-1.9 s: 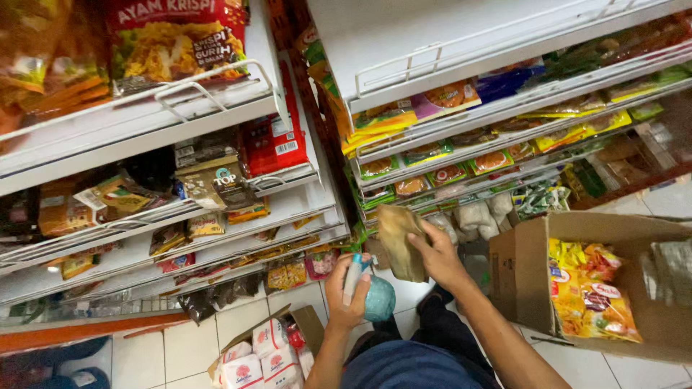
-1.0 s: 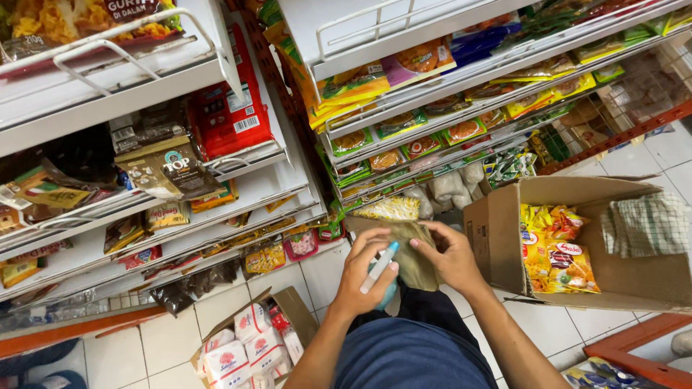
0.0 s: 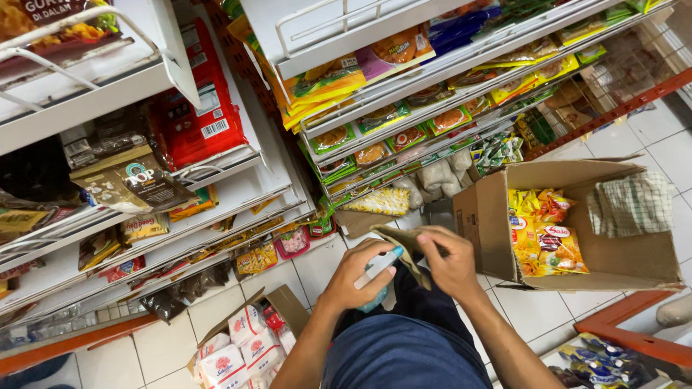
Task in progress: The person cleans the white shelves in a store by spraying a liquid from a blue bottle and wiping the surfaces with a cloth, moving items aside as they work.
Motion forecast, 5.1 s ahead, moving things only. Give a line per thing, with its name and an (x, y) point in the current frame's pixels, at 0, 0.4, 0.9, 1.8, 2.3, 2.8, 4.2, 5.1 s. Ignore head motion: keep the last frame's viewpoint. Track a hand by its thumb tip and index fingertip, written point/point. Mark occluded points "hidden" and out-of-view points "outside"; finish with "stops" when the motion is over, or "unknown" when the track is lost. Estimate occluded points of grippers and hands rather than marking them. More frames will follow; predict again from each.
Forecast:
blue spray bottle: (374, 281) (376, 288) (374, 301) (412, 265) (475, 211) (555, 140) (615, 75) (631, 71)
yellowish cleaning cloth: (409, 253) (401, 256) (427, 240) (462, 221) (506, 186) (560, 153) (635, 53) (673, 25)
left hand: (391, 271)/(395, 249) (385, 263)/(384, 245) (396, 262)/(398, 254) (437, 229)/(434, 227) (506, 184)/(500, 183) (577, 132)/(575, 126) (619, 79)/(627, 62) (636, 68)/(637, 53)
right hand: (422, 238)/(417, 234) (396, 267)/(397, 238) (444, 221)/(438, 213) (488, 210)/(475, 200) (532, 181)/(521, 172) (584, 150)/(573, 144) (653, 42)/(647, 43) (664, 29)/(677, 21)

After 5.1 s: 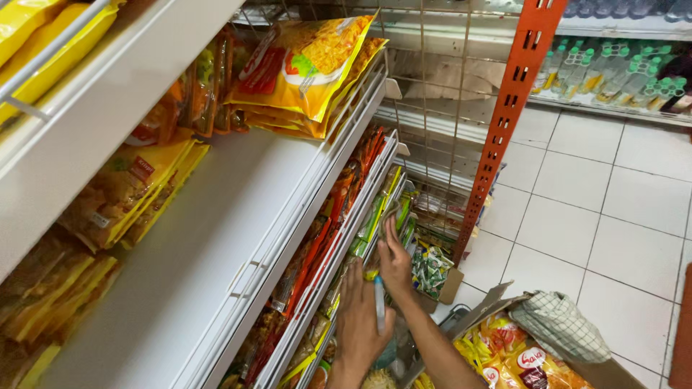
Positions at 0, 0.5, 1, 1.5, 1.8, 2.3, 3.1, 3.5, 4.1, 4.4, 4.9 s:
blue spray bottle: (382, 316) (381, 316) (379, 317) (374, 327) (371, 347) (356, 367) outside outside outside outside outside
yellowish cleaning cloth: (387, 225) (385, 228) (386, 227) (381, 244) (378, 248) (368, 265) (335, 321) (342, 305) (321, 355) (329, 333) (301, 388)
left hand: (385, 307)/(374, 292) (385, 309)/(371, 289) (382, 312)/(370, 294) (380, 319)/(365, 291) (375, 339)/(361, 319) (361, 361)/(344, 329) outside/(323, 388) outside/(319, 382) outside outside outside
right hand: (382, 237)/(389, 216) (379, 240)/(383, 219) (385, 240)/(388, 220) (375, 260)/(380, 237) (376, 261)/(380, 237) (363, 277)/(367, 252) (335, 337)/(336, 307) (337, 321)/(339, 294) (322, 376)/(318, 348) (329, 358)/(329, 330) outside/(302, 380)

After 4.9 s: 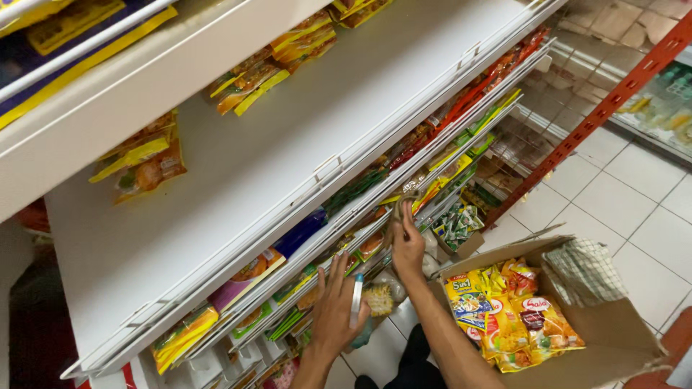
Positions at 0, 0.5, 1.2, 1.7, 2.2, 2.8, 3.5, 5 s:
blue spray bottle: (357, 313) (326, 348) outside outside outside outside outside (408, 259)
yellowish cleaning cloth: (401, 210) (374, 239) (343, 267) (281, 330) (272, 343) (272, 345) (298, 325) (426, 194)
left hand: (364, 301)/(355, 283) (333, 335)/(326, 315) (288, 379)/(276, 354) outside outside outside outside (418, 250)/(409, 230)
right hand: (396, 224)/(403, 205) (367, 253)/(374, 232) (335, 285)/(340, 262) (274, 339)/(275, 334) (265, 348)/(266, 344) (271, 351)/(267, 343) (305, 315)/(307, 305) (419, 203)/(438, 186)

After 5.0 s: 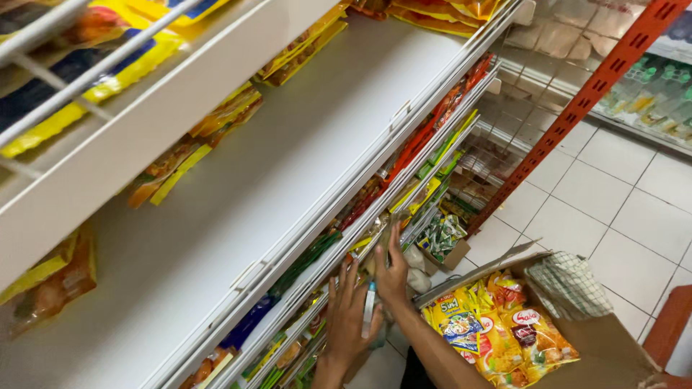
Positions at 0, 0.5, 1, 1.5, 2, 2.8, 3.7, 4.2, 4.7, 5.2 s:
blue spray bottle: (371, 316) (400, 282) (415, 273) (438, 251) (428, 261) (410, 278) outside outside outside outside
yellowish cleaning cloth: (386, 232) (430, 194) (449, 181) (444, 209) (445, 193) (415, 235) (337, 330) outside outside outside
left hand: (380, 304)/(369, 281) (408, 279)/(400, 261) (422, 265)/(415, 250) (443, 254)/(440, 232) (434, 255)/(429, 235) (417, 275)/(410, 252) outside/(321, 367) outside outside outside
right hand: (380, 244)/(398, 222) (417, 201)/(438, 184) (455, 178)/(467, 161) (453, 206)/(460, 195) (449, 193)/(456, 179) (423, 228)/(429, 217) (338, 322)/(342, 308) outside outside outside

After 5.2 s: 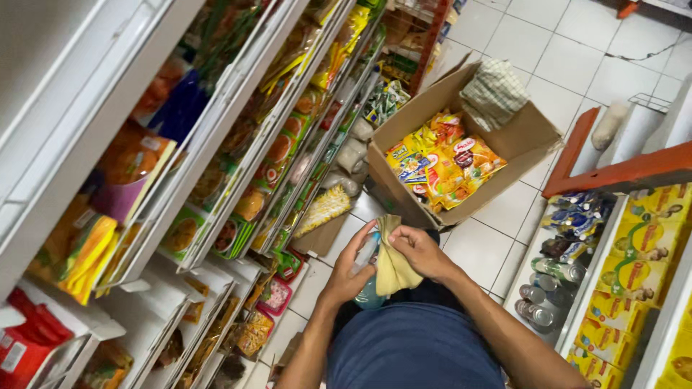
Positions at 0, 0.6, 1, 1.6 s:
blue spray bottle: (369, 281) (477, 179) (492, 137) (553, 132)
yellowish cleaning cloth: (394, 261) (531, 145) (608, 40) (556, 120)
left hand: (372, 267)/(373, 221) (474, 169)/(478, 133) (484, 122)/(477, 94) (559, 115)/(543, 102)
right hand: (390, 238)/(389, 245) (575, 119)/(572, 126) (610, 82)/(607, 84) (581, 154)/(579, 141)

